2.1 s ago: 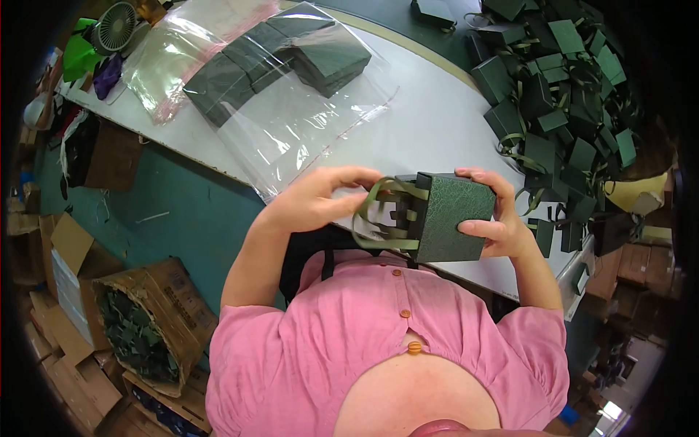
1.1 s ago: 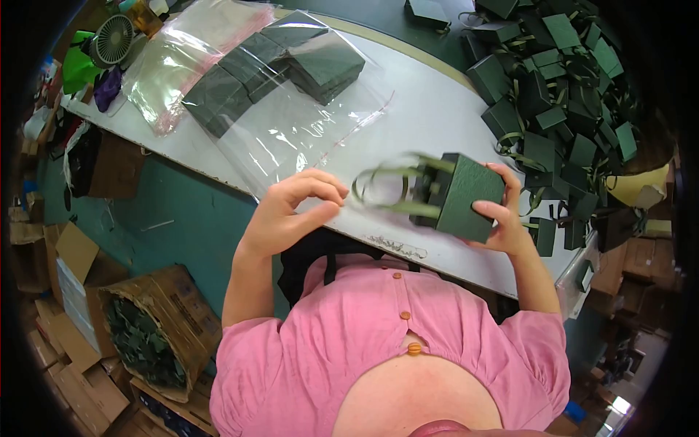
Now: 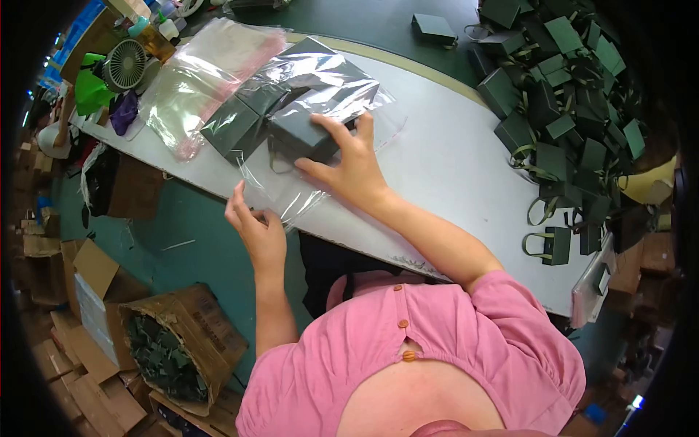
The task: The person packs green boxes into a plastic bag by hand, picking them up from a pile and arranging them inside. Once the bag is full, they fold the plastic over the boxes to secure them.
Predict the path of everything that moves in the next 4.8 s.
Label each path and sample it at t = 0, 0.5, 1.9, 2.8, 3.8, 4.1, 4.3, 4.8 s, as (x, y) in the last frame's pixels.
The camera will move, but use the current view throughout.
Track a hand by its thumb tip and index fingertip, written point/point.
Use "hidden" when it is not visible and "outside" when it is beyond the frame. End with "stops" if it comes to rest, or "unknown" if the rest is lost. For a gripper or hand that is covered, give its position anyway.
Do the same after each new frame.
stack of green boxes with ribbon handles: (306, 129) (290, 123) stops
clear plastic bag of green boxes: (304, 122) (300, 121) (312, 125) (295, 129) (290, 126) (282, 123) (275, 121) (274, 125)
green box with ribbon handles: hidden hidden (412, 194) (458, 164) (288, 176) (278, 172) (254, 162) (241, 166)
green box with ribbon handles: hidden hidden (474, 176) (455, 154) (284, 165) (273, 162) (251, 154) (238, 161)
left hand: (265, 215)/(245, 180) (268, 217)/(268, 207) (377, 218)/(359, 175) (287, 196)/(283, 188) (291, 215)/(290, 217) (283, 220)/(283, 220) (278, 227)/(278, 227) (322, 176)/(314, 149)
right hand: (304, 169)/(312, 121) (349, 163)/(341, 126) (476, 226)/(484, 167) (483, 190)/(445, 156) (302, 209)/(289, 169) (311, 212)/(299, 190) (290, 202)/(282, 196) (348, 149)/(334, 137)

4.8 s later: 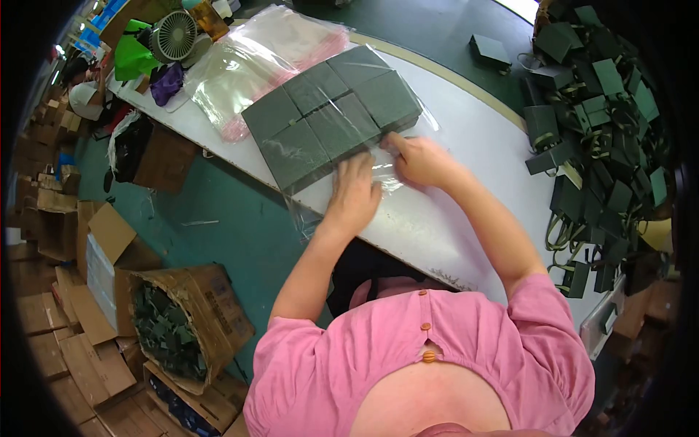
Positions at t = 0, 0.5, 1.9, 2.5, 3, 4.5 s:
stack of green boxes with ribbon handles: (343, 126) (343, 126) (343, 126) (343, 126) (343, 126) outside
clear plastic bag of green boxes: (333, 122) (338, 124) (336, 126) (334, 131) (335, 121) outside
green box with ribbon handles: (297, 160) (297, 160) (297, 160) (297, 160) (297, 160) outside
green box with ribbon handles: (294, 153) (294, 153) (294, 153) (294, 153) (294, 153) outside
left hand: (376, 181)/(373, 153) (405, 153)/(408, 137) (406, 167)/(400, 144) (296, 216)/(310, 210) (295, 203)/(286, 205) outside
right hand: (404, 158)/(391, 144) (422, 175)/(419, 173) (501, 313)/(498, 309) (443, 139)/(423, 144) (432, 129)/(439, 125) (424, 100)/(417, 84)

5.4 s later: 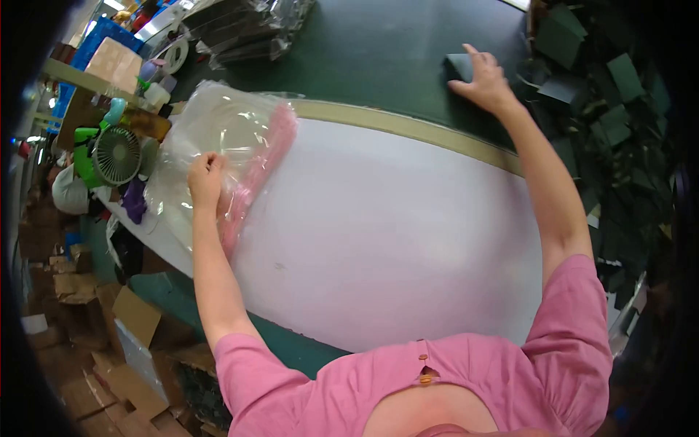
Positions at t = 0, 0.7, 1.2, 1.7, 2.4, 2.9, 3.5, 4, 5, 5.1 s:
green box with ribbon handles: (461, 68) (460, 307) (473, 306) (468, 337) (482, 312) (482, 312) (495, 305) (445, 233) (427, 260) (421, 257)
green box with ribbon handles: hidden (579, 236) (579, 236) (579, 236) (541, 272) (532, 271) (501, 336) (488, 246) (470, 264) (462, 260)
green box with ribbon handles: hidden (573, 197) (573, 197) (573, 197) (556, 175) (545, 159) stops
clear plastic bag: hidden hidden hidden hidden (213, 161) (221, 189) (355, 261) (314, 252) (341, 238) (341, 250)
left hand: (219, 158)/(214, 158) (443, 318)/(441, 298) (337, 338)/(323, 328) (348, 327)/(364, 311) (199, 214)/(193, 207) (213, 236)/(213, 236) (396, 306)/(394, 280) (344, 286)/(326, 269) (320, 259)/(320, 260) (303, 267)/(311, 269)
right hand: (450, 84)/(462, 44) (454, 337)/(465, 290) (477, 337)/(469, 307) (472, 371)/(472, 340) (538, 288)/(552, 261) (515, 285)/(540, 250) (477, 338)/(500, 313) (486, 256)/(454, 229) (464, 276)/(437, 243) (450, 275)/(437, 240)

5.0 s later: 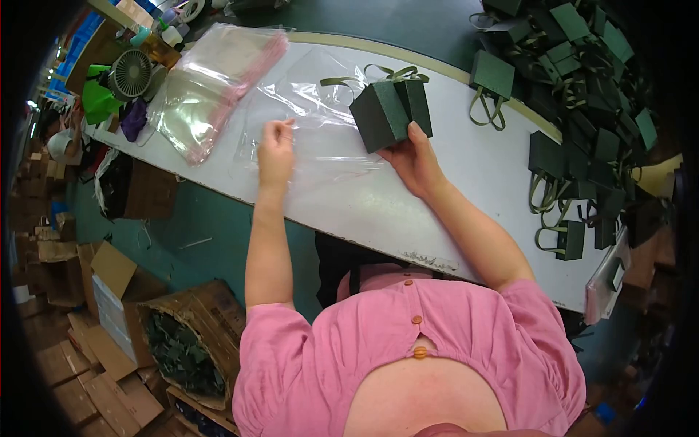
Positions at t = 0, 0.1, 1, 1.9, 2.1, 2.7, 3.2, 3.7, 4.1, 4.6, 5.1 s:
green box with ribbon handles: (379, 116) (375, 117) (345, 123) (343, 67) (352, 69) stops
green box with ribbon handles: (413, 107) (407, 108) (362, 127) (357, 74) hidden hidden hidden hidden hidden hidden hidden
clear plastic bag: (311, 120) (309, 120) (361, 131) (383, 140) (371, 137) (410, 147) (410, 147) (410, 147) (373, 138) (362, 137) (367, 128)
green box with ribbon handles: (569, 239) (569, 239) (569, 239) (569, 239) (569, 239) (569, 239) (511, 214) (480, 228) (461, 239) (335, 138) (342, 102)
green box with ribbon handles: hidden hidden hidden hidden (588, 197) (515, 164) (532, 152) (525, 180) (473, 228) (339, 128) (341, 92)
green box with ribbon handles: (546, 155) (546, 155) (546, 155) (546, 155) (546, 155) (519, 133) (520, 126) stops
left hand: (291, 126)/(290, 130) (276, 116)/(281, 121) (329, 188)/(306, 163) (345, 222)/(358, 211) (329, 211)/(333, 193) (516, 244)/(529, 204) (491, 227)/(517, 214) (400, 221)/(419, 201) (339, 193)/(335, 174) (313, 203)/(303, 182) (319, 218)/(318, 204)
right hand: (410, 121)/(388, 107) (399, 125)/(390, 110) (353, 155)/(357, 107) (343, 94)/(364, 61) (411, 183)/(413, 150) (542, 175)/(556, 157) (527, 169)/(535, 140) (521, 209)/(525, 170) (467, 261)/(465, 226) (344, 166)/(330, 125) (428, 143)/(427, 132)

